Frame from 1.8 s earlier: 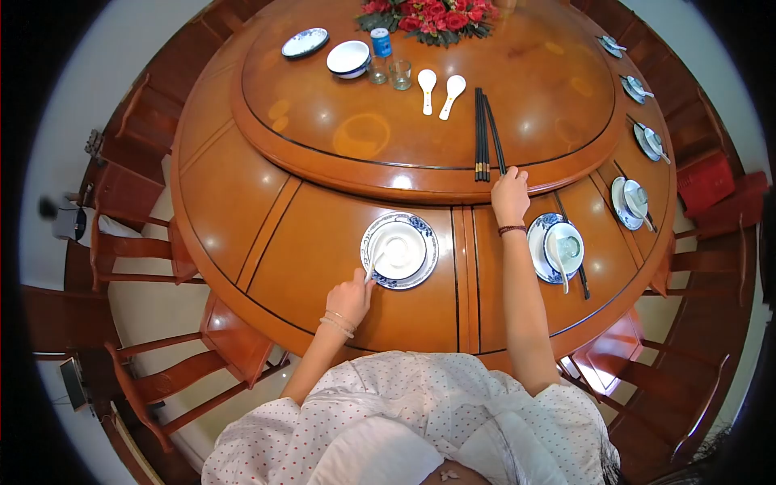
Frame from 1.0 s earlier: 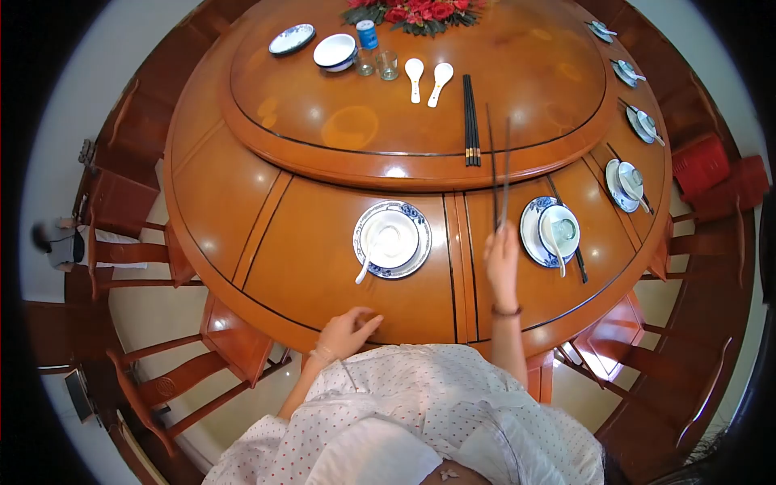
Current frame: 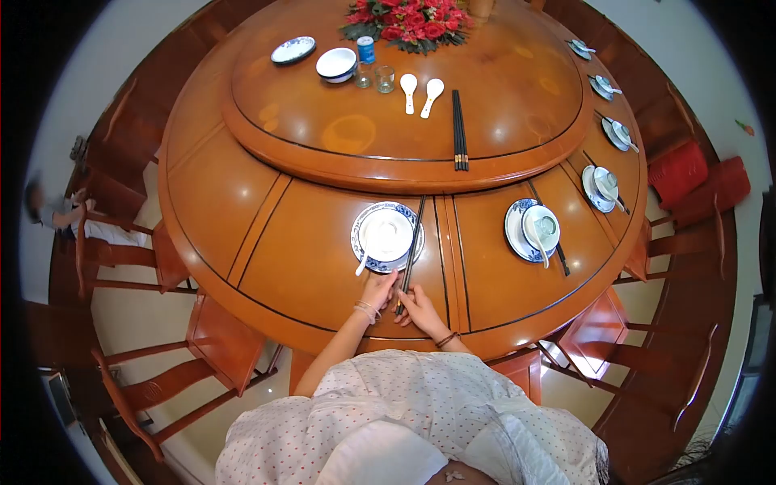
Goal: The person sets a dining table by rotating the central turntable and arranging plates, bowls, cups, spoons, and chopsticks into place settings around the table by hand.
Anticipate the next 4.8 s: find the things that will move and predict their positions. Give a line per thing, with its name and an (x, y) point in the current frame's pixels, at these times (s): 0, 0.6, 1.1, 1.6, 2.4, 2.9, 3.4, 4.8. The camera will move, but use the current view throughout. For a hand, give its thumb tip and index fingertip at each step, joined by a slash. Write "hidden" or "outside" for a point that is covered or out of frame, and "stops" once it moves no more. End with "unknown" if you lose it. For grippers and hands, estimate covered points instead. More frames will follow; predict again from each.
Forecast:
pair of black chopsticks: (412, 255) (369, 228) stops
blue-and-white plate: (292, 48) (292, 48) (292, 48) (292, 48) (293, 61) (290, 68) (229, 193) (252, 205)
round wooden turntable: (407, 76) (407, 76) (407, 76) (291, 69) (282, 74) (295, 78) (293, 97) (293, 97)
left hand: (394, 269)/(401, 280) (366, 311)/(372, 321) (278, 277)/(282, 293) (219, 165)/(221, 175) (280, 67)/(282, 74) (274, 78)/(272, 79) (210, 206)/(212, 200) (236, 149)/(240, 135)
right hand: (400, 293)/(402, 290) (423, 301)/(430, 295) (278, 142)/(292, 128) (266, 134)/(280, 117) (286, 140)/(296, 124) (312, 145)/(319, 130) (328, 148)/(332, 137) (317, 140)/(337, 129)

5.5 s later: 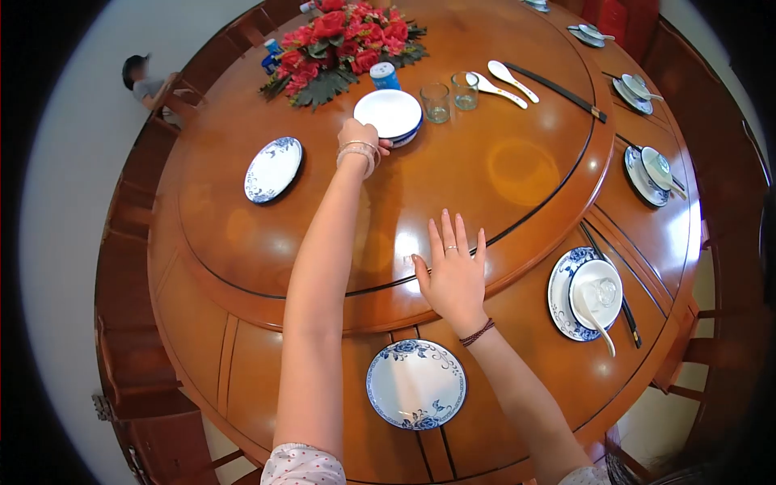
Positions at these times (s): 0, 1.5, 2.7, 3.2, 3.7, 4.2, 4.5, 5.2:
white bowl with blue rim: (388, 115) (430, 384) (444, 356) stops
clear drinking glass: (435, 103) (435, 103) (435, 103) (435, 103) (435, 103) (435, 103) (435, 103) (453, 108)
round wooden turntable: (382, 133) (382, 133) (382, 133) (382, 133) (443, 112) (450, 100) (450, 104) (431, 122)
left hand: (366, 130)/(372, 129) (388, 408)/(383, 390) (380, 406)/(363, 387) (382, 393)/(391, 405) (573, 250)/(575, 268) (565, 138)/(551, 123) (520, 84)/(495, 59) (471, 119)/(441, 99)
right hand: (419, 256)/(436, 223) (452, 249)/(456, 221) (466, 374)/(473, 352) (549, 361)/(562, 361) (594, 163)/(593, 142) (577, 149)/(577, 123) (569, 162)/(570, 135) (509, 229)/(513, 190)

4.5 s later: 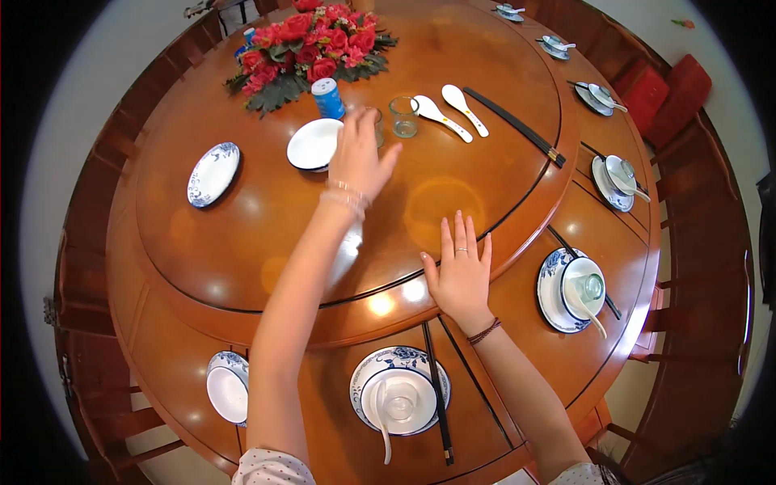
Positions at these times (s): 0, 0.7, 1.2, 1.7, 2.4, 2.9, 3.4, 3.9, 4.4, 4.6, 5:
clear drinking glass: (373, 129) (305, 164) (236, 380) (250, 387) (278, 376) stops
white ceramic spoon: (439, 116) (439, 116) (439, 116) (439, 116) (439, 116) (348, 154) (231, 344) (259, 385) (265, 387) stops
pair of black chopsticks: (517, 122) (517, 122) (517, 122) (517, 122) (517, 122) (517, 122) (517, 122) (517, 122) (429, 207) (430, 205) (440, 231)
round wooden turntable: (346, 145) (326, 159) (253, 213) (253, 213) (273, 179) (307, 173) (316, 192) (299, 197) stops
left hand: (394, 146)/(369, 111) (304, 185)/(283, 157) (224, 392)/(224, 368) (243, 405)/(231, 387) (236, 320)/(239, 310) (344, 187)/(329, 196) (234, 380)/(235, 379) (263, 407)/(258, 405) (264, 404)/(256, 395) (254, 404)/(239, 389) (285, 425)/(280, 419)
right hand: (428, 256)/(449, 222) (333, 303)/(351, 266) (223, 405)/(205, 367) (243, 403)/(228, 389) (302, 308)/(306, 276) (306, 300)/(317, 268) (308, 281)/(320, 255) (409, 266)/(420, 261) (404, 266)/(414, 263) (391, 262)/(404, 256) (407, 296)/(419, 283)

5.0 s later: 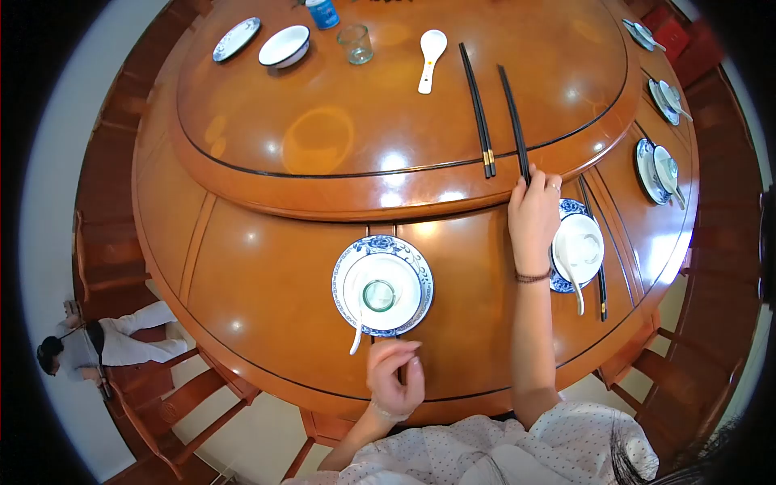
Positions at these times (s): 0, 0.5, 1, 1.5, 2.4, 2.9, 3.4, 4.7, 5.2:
blue-and-white plate: (382, 285) (382, 285) (382, 285) (382, 285) (382, 285) (396, 267) (402, 282) (384, 299) (384, 299)
pair of black chopsticks: (515, 125) (521, 231) (431, 300) (427, 289) (418, 284) (436, 290) (446, 289) (462, 292) (448, 286)
round wooden turntable: (403, 70) (403, 70) (403, 70) (403, 70) (403, 70) (403, 70) (403, 70) (323, 48) (319, 55)
left hand: (409, 354)/(407, 347) (484, 307)/(482, 289) (431, 343)/(442, 340) (411, 346)/(413, 336) (381, 416)/(371, 402) (344, 305)/(332, 278) (348, 312)/(344, 286) (366, 216)/(362, 177) (278, 230)/(277, 200)
right hand: (523, 179)/(534, 165) (498, 319)/(511, 292) (444, 369)/(444, 348) (425, 354)/(420, 345) (424, 357)/(424, 353) (413, 354)/(425, 355) (410, 363)/(428, 364) (458, 344)/(471, 344) (443, 348)/(450, 347)

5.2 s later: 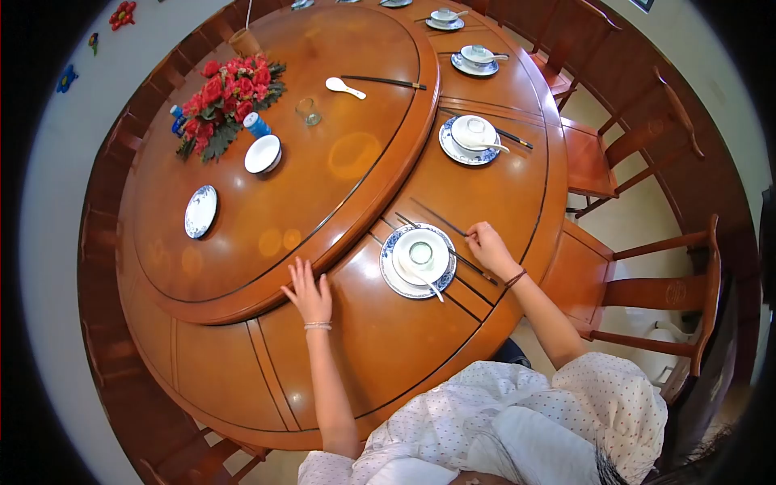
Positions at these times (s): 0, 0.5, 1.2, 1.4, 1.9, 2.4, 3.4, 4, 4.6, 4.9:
blue-and-white plate: (200, 211) (200, 211) (200, 211) (200, 211) (200, 211) (214, 201) (309, 356) (313, 350) (310, 342) (310, 342)
round wooden turntable: (279, 152) (282, 151) (281, 149) (280, 150) (236, 170) (223, 165) (234, 180) (234, 180) (242, 164) (247, 161)
left hand: (324, 276)/(308, 260) (341, 269)/(317, 250) (360, 256)/(336, 234) (362, 254)/(338, 232) (355, 239)/(346, 223) (224, 220)/(231, 232) (323, 377)/(322, 378) (328, 375)/(314, 380) (313, 382)/(305, 383) (311, 383)/(305, 383)
right hand: (469, 237)/(473, 234) (457, 249)/(458, 246) (450, 245)/(446, 238) (448, 245)/(444, 238) (425, 196)/(425, 192) (285, 232)/(289, 222) (330, 331)/(323, 315) (336, 324)/(335, 304) (343, 227)/(346, 200) (335, 238)/(338, 209)

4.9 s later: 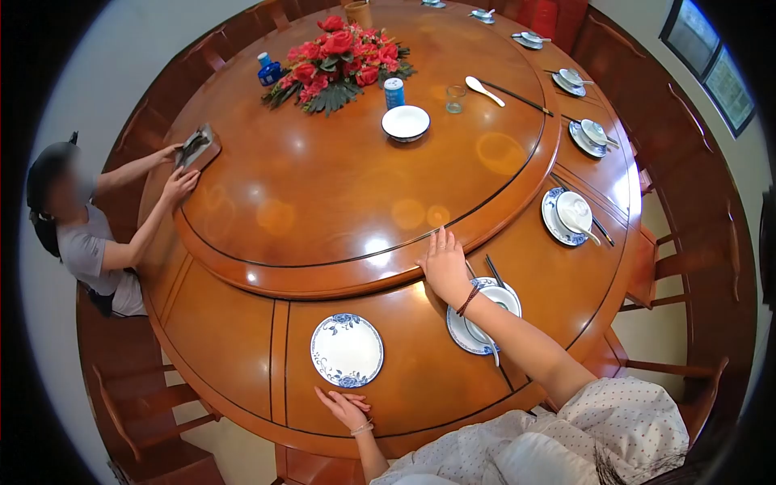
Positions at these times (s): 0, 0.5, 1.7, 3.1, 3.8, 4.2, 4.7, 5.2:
white bowl with blue rim: (405, 124) (405, 124) (326, 310) (339, 348) stops
clear drinking glass: (455, 98) (455, 98) (455, 98) (455, 98) (368, 143) (340, 271) (346, 351) (341, 348)
white ceramic spoon: (481, 90) (481, 90) (481, 90) (481, 90) (428, 139) (394, 168) (423, 323) (402, 341)
round wooden turntable: (364, 139) (364, 135) (324, 189) (369, 141) (357, 147) stops
left hand: (330, 392)/(318, 386) (321, 397)/(315, 390) (331, 327)/(321, 322) (372, 270)/(348, 257) (383, 147)/(351, 144) (356, 276)/(329, 264) (356, 359)/(333, 349) (354, 352)/(327, 337)
right hand: (419, 260)/(434, 232) (377, 290)/(390, 263) (348, 303)/(350, 292) (413, 223)/(417, 196) (420, 154)/(430, 137) (396, 184)/(397, 170) (438, 357)/(423, 341) (416, 380)/(407, 361)

